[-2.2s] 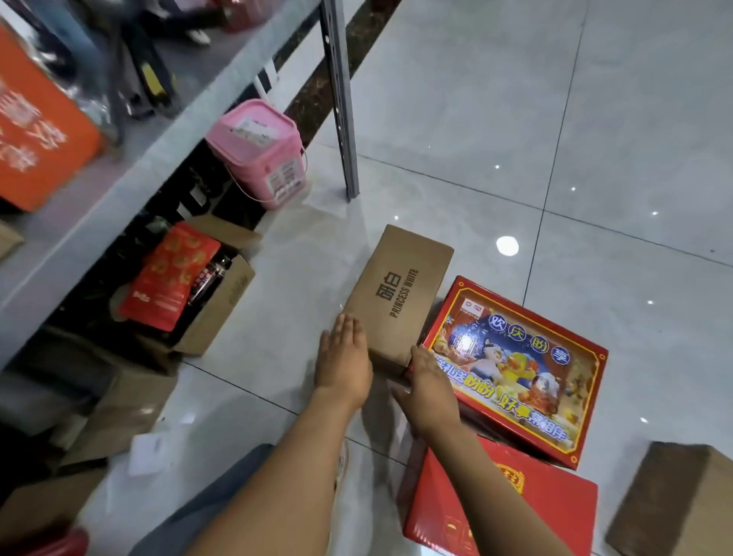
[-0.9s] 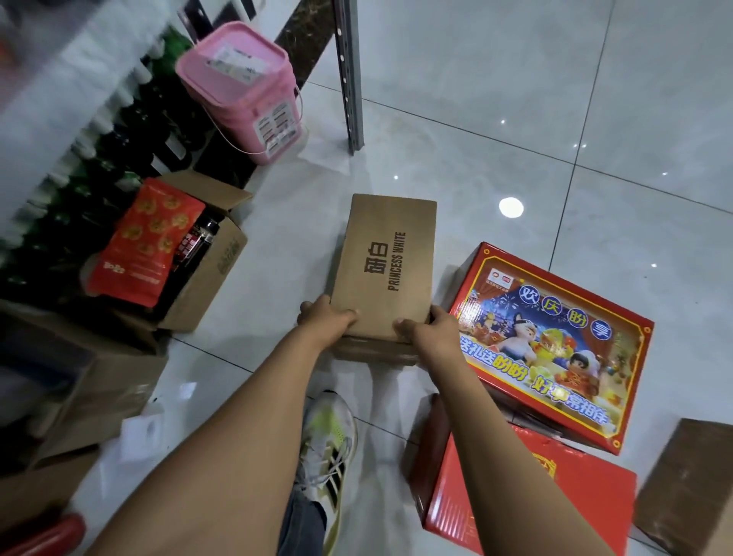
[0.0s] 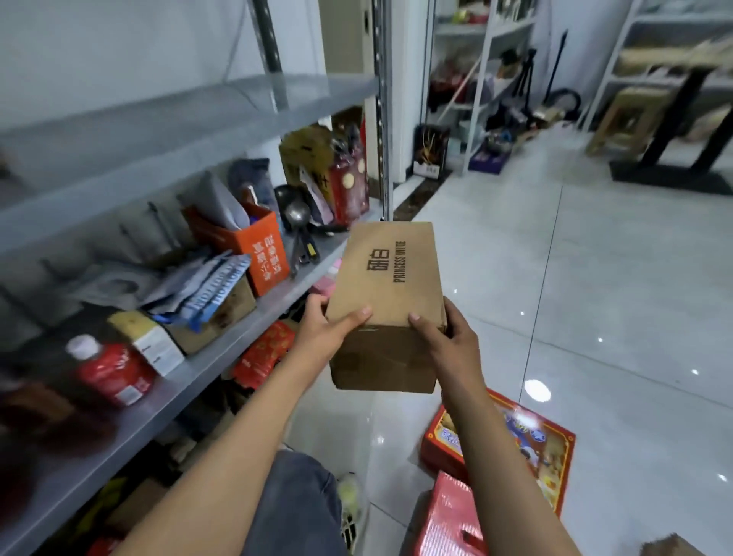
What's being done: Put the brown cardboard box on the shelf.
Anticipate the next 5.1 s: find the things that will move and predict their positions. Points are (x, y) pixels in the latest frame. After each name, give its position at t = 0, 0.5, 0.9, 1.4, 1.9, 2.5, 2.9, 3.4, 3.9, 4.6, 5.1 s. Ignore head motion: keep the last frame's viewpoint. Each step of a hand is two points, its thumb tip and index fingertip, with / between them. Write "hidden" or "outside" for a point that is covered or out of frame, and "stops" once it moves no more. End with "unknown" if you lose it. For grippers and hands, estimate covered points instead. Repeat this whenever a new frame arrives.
brown Princess White cardboard box: (388, 300) (326, 126) hidden hidden hidden outside hidden outside outside outside outside
left hand: (369, 310)/(340, 304) (230, 99)/(163, 103) unknown
right hand: (413, 313)/(425, 293) (396, 101)/(459, 33) unknown

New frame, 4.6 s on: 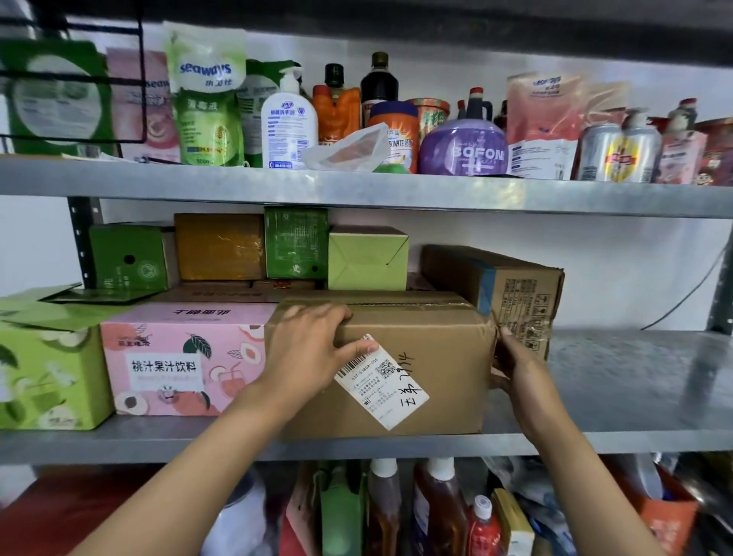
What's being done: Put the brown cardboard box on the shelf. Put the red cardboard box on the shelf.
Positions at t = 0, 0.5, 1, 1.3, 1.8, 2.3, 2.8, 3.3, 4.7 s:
brown Princess White cardboard box: (384, 367) (379, 359) (381, 358) (382, 357) (382, 357) (384, 354) (375, 343) (373, 347) hidden
left hand: (383, 341)/(354, 308) (380, 316)/(351, 318) (349, 292)/(337, 279) (347, 255)/(332, 260) (347, 244)/(333, 251) (358, 329)/(333, 315) (349, 319)/(322, 304) (358, 321)/(347, 281) outside
right hand: (500, 326)/(480, 326) (457, 350)/(461, 333) (458, 348)/(462, 334) (456, 349)/(459, 341) (457, 350)/(458, 353) (457, 348)/(474, 353) (446, 340)/(463, 345) (455, 353)/(466, 350) unknown

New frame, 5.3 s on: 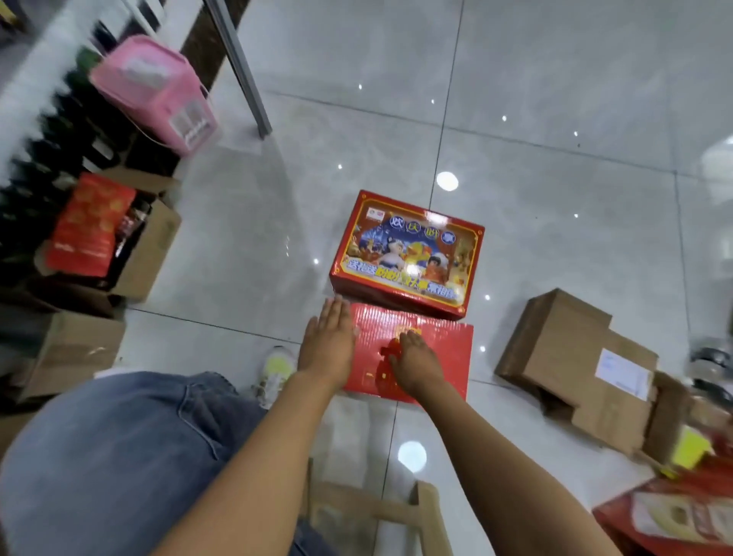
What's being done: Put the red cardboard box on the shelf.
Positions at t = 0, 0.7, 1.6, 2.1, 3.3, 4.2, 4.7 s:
plain red cardboard box: (407, 353) (405, 356) (411, 310) hidden hidden hidden hidden
left hand: (350, 322)/(341, 294) (350, 326)/(339, 298) (237, 300)/(269, 303) unknown
right hand: (389, 352)/(402, 334) (398, 364)/(399, 355) (359, 262)/(396, 280) unknown

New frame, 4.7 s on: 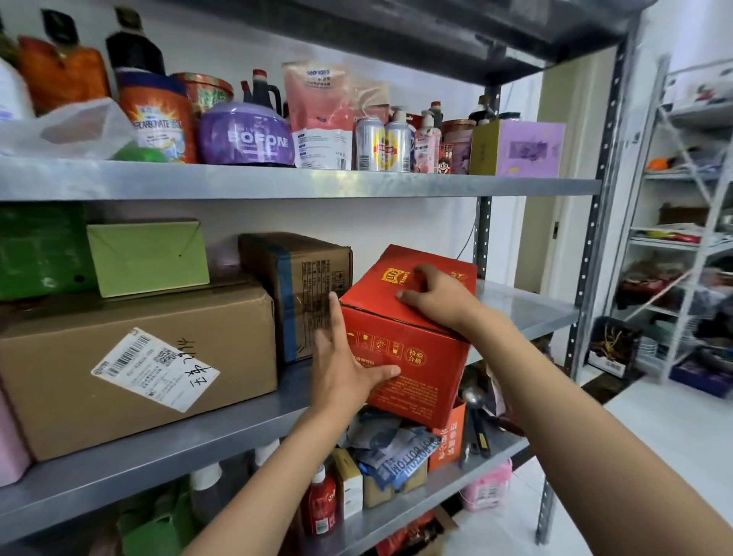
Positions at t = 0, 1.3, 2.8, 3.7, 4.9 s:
plain red cardboard box: (409, 332) (381, 299) (360, 288) stops
left hand: (404, 367)/(327, 291) (351, 323)/(360, 304) (493, 397)/(500, 352) outside outside
right hand: (398, 293)/(418, 273) (400, 308)/(419, 292) (539, 423)/(553, 380) outside outside

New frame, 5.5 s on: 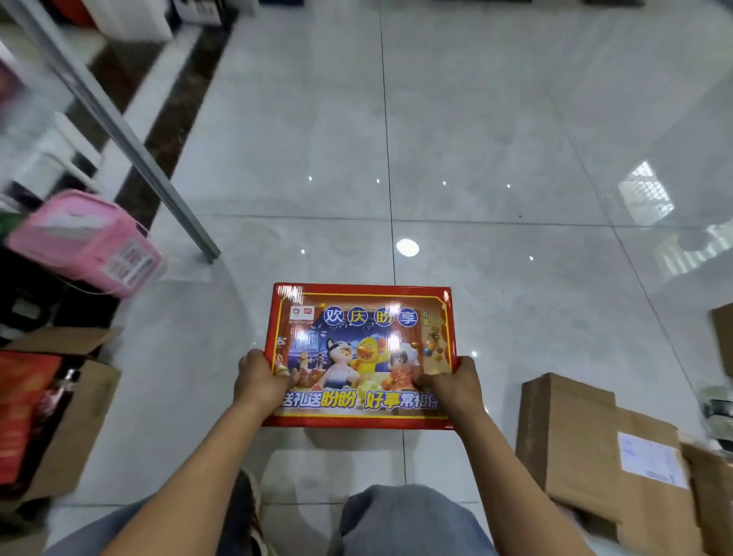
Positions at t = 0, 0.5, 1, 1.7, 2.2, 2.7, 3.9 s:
left hand: (300, 376)/(275, 363) (4, 258)/outside unknown
right hand: (414, 377)/(444, 364) (385, 280)/(448, 245) unknown

